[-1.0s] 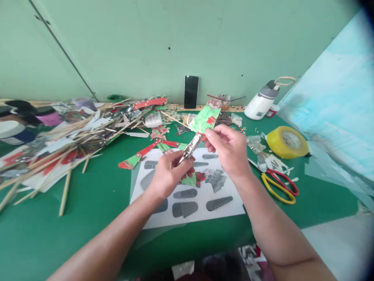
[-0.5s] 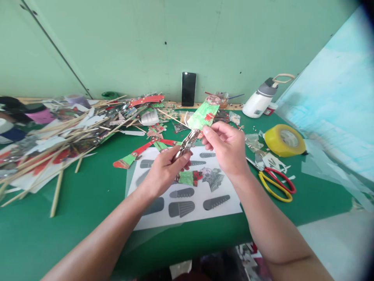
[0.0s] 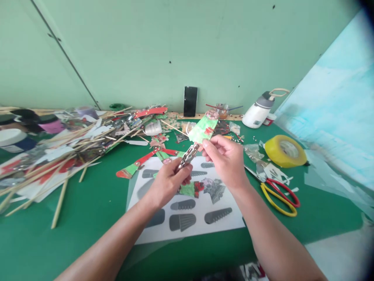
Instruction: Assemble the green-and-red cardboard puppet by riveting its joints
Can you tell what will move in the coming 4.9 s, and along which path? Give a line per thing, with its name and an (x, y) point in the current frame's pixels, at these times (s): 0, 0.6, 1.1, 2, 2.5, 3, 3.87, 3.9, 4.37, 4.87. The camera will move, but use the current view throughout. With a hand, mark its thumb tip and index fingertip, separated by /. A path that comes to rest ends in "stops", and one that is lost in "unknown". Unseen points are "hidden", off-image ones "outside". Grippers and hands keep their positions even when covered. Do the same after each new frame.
green-and-red cardboard puppet limb piece: (203, 128) (202, 129) (201, 129) (202, 129) (202, 130) (202, 130) (202, 131) (202, 131) (202, 132) (196, 131)
left hand: (192, 166)/(189, 176) (193, 165)/(187, 177) (190, 165)/(187, 179) (194, 166)/(189, 183) (195, 166)/(185, 183) (195, 167)/(182, 182) (190, 167)/(178, 179) (190, 167)/(178, 179) (187, 166)/(176, 178) (183, 168)/(179, 176)
right hand: (205, 143)/(203, 152) (203, 144)/(204, 153) (203, 144)/(201, 153) (202, 144)/(202, 153) (202, 145)/(203, 155) (201, 145)/(201, 156) (200, 145)/(202, 157) (200, 146)/(202, 157) (200, 146)/(202, 158) (177, 162)/(182, 166)

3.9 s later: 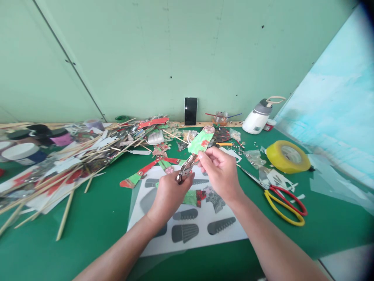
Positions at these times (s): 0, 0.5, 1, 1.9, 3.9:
metal hole punch pliers: (186, 168) (186, 168) (182, 165) (177, 163) (171, 177)
green-and-red cardboard puppet limb piece: (202, 140) (201, 141) (197, 140) (186, 133) (179, 146)
left hand: (192, 175)/(180, 188) (189, 175)/(179, 187) (185, 176)/(181, 184) (188, 170)/(181, 182) (168, 184)/(176, 192)
right hand: (200, 155)/(203, 166) (200, 155)/(202, 167) (178, 171)/(184, 174) (173, 180)/(169, 173) (153, 182)/(156, 190)

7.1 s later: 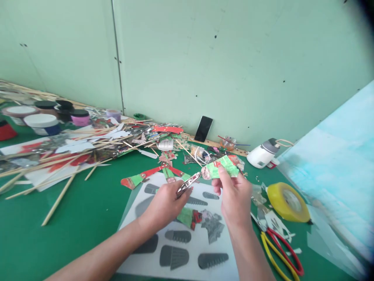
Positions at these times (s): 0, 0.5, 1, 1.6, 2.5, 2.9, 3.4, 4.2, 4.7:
green-and-red cardboard puppet limb piece: (220, 168) (216, 170) (219, 169) (215, 170) stops
left hand: (190, 189)/(181, 197) (190, 192)/(181, 201) (191, 193)/(182, 202) (190, 192)/(180, 203) (188, 193)/(179, 204) (187, 195)/(177, 205) stops
right hand: (220, 168)/(219, 178) (216, 170)/(215, 177) (217, 168)/(217, 179) (213, 170)/(212, 182) (212, 173)/(211, 183) (213, 171)/(212, 185) (213, 172)/(213, 185) (212, 172)/(214, 188) (217, 170)/(215, 187)

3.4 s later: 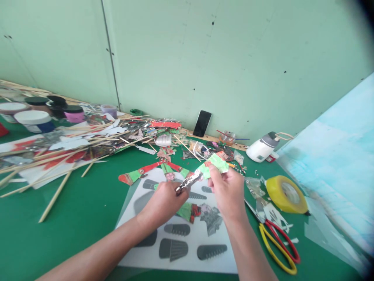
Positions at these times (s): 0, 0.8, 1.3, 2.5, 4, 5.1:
metal hole punch pliers: (187, 183) (187, 184) (187, 183) (181, 180) (177, 189) (177, 206)
green-and-red cardboard puppet limb piece: (212, 166) (211, 167) (212, 166) (196, 150) (187, 164) (193, 171)
left hand: (186, 189)/(174, 200) (184, 190)/(174, 200) (184, 191)/(175, 199) (171, 170)/(176, 204) (179, 188)/(176, 212) (169, 205)/(167, 240)
right hand: (210, 166)/(211, 179) (210, 166)/(212, 181) (215, 163)/(212, 181) (179, 180)/(174, 199) (166, 185)/(167, 201) (169, 207)/(167, 224)

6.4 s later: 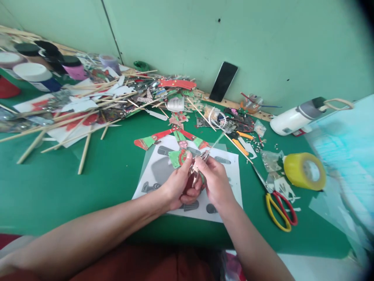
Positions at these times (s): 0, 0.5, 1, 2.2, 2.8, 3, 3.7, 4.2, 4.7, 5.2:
metal hole punch pliers: (196, 169) (193, 167) (195, 172) (196, 160) (195, 160) (192, 161) (178, 155) (175, 151) (178, 155) (187, 158)
green-and-red cardboard puppet limb piece: (215, 144) (210, 134) (215, 136) (195, 143) (199, 144) (198, 142) (196, 139) (198, 135) (210, 133) (227, 132)
left hand: (191, 154)/(197, 185) (188, 151)/(201, 179) (191, 156)/(198, 185) (192, 149)/(196, 173) (190, 148)/(198, 169) (190, 149)/(197, 168) (175, 142)/(183, 163) (169, 137)/(178, 160) (171, 141)/(181, 168) (183, 146)/(189, 175)
right hand: (197, 159)/(195, 167) (194, 157)/(190, 158) (197, 161)/(194, 166) (192, 159)/(185, 153) (192, 158)/(188, 158) (189, 158)/(186, 157) (189, 150)/(185, 150) (192, 141)/(200, 141) (213, 131)/(216, 137) (234, 132)/(233, 132)

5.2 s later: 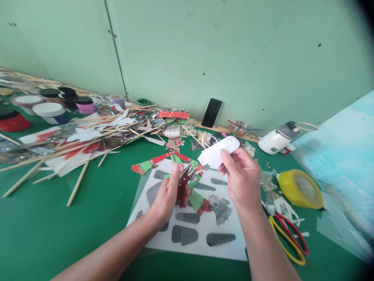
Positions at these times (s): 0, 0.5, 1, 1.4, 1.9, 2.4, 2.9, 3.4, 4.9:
green-and-red cardboard puppet limb piece: (219, 153) (219, 152) (222, 151) (207, 155) (222, 155) (219, 159) (223, 163) (219, 164) (217, 165)
left hand: (181, 168)/(187, 198) (180, 167)/(188, 199) (181, 168)/(187, 198) (181, 168)/(186, 197) (178, 170)/(184, 204) (177, 173)/(181, 200) (175, 172)/(178, 195) stops
right hand: (224, 152)/(223, 153) (226, 156)/(226, 162) (228, 156)/(224, 161) (218, 166)/(210, 153) (228, 159)/(232, 148) (224, 160)/(224, 153) (224, 167)/(222, 167) (217, 170)/(220, 173) (216, 171)/(216, 169)

